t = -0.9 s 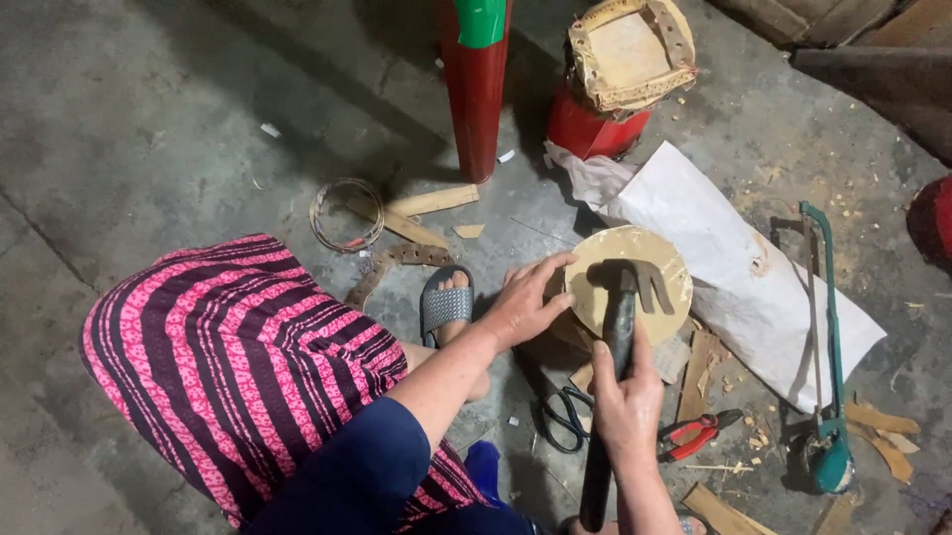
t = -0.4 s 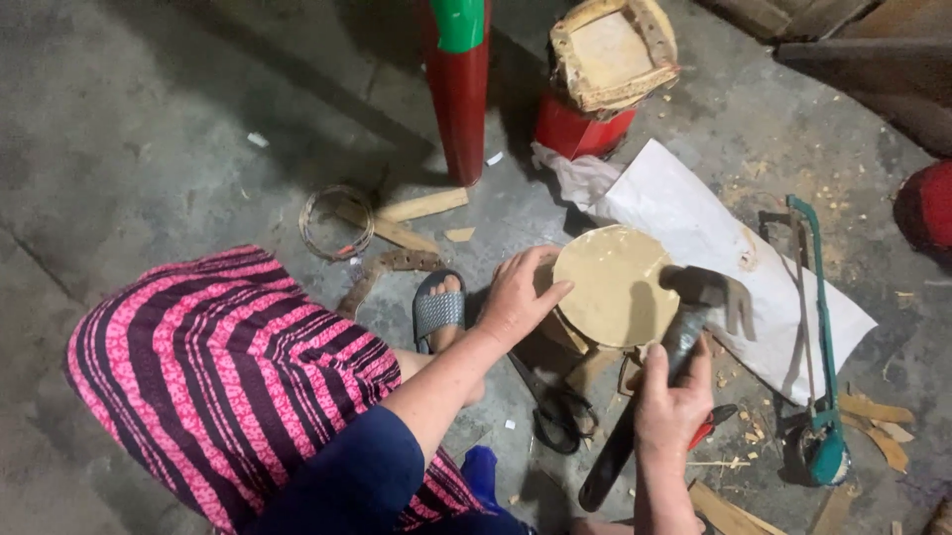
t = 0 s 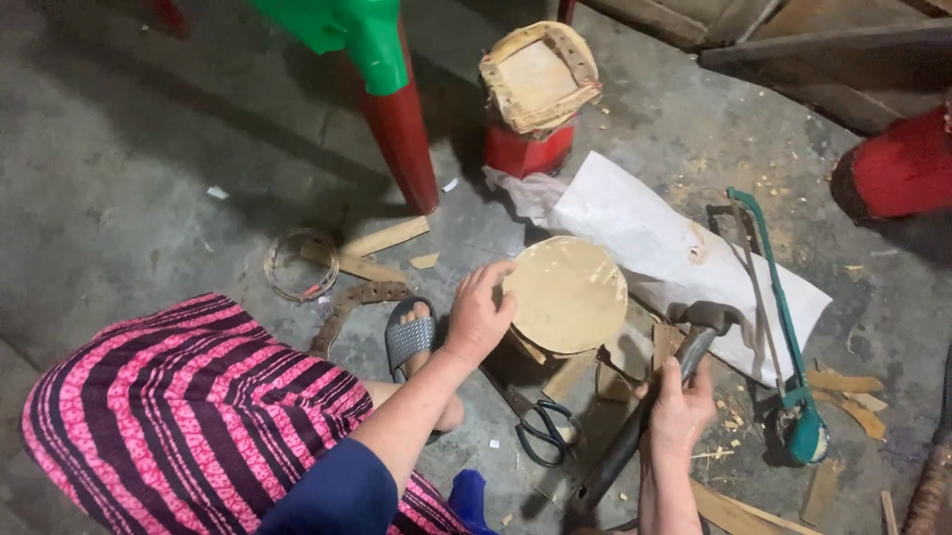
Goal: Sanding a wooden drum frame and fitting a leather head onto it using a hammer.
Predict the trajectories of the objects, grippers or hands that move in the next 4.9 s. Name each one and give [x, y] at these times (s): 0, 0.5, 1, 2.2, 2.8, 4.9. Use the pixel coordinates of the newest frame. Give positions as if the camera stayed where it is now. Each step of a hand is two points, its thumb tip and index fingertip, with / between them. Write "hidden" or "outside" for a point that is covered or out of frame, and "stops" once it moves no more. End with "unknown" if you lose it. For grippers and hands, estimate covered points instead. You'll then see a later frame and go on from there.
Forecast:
claw hammer with black handle: [663, 386] [643, 405] [624, 389] [718, 434] stops
unpainted wooden slat drum frame with round ends: [564, 305] [564, 305] [549, 303] [539, 301] [760, 222] [890, 288]
left hand: [508, 294]/[514, 267] [521, 292]/[517, 268] [507, 283]/[498, 269] [512, 281]/[495, 256] [656, 120]/[683, 144] [791, 164]/[838, 239]
right hand: [669, 359]/[675, 357] [627, 383]/[649, 377] [612, 378]/[630, 369] [582, 314]/[585, 298] outside/[949, 308] [877, 448]/[939, 486]

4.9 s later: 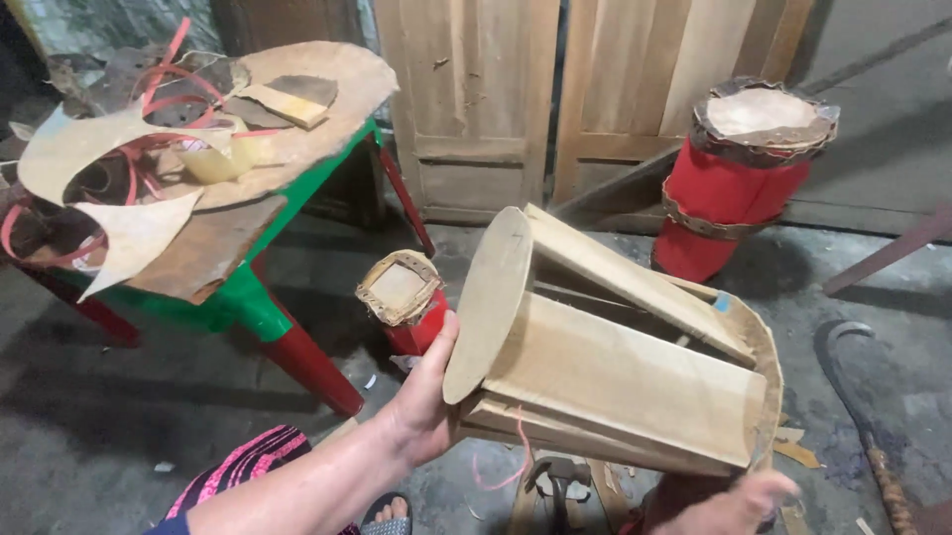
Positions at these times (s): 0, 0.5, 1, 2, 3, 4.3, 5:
unpainted wooden slat drum frame with round ends: [613, 349] [632, 388] [590, 374] [570, 451] [569, 480] [501, 473] [484, 498]
left hand: [452, 312]/[522, 337] [468, 320]/[532, 355] [484, 312]/[501, 280] [509, 447]/[496, 405] [549, 473]/[562, 415] [470, 435]/[466, 413] [449, 452]/[463, 448]

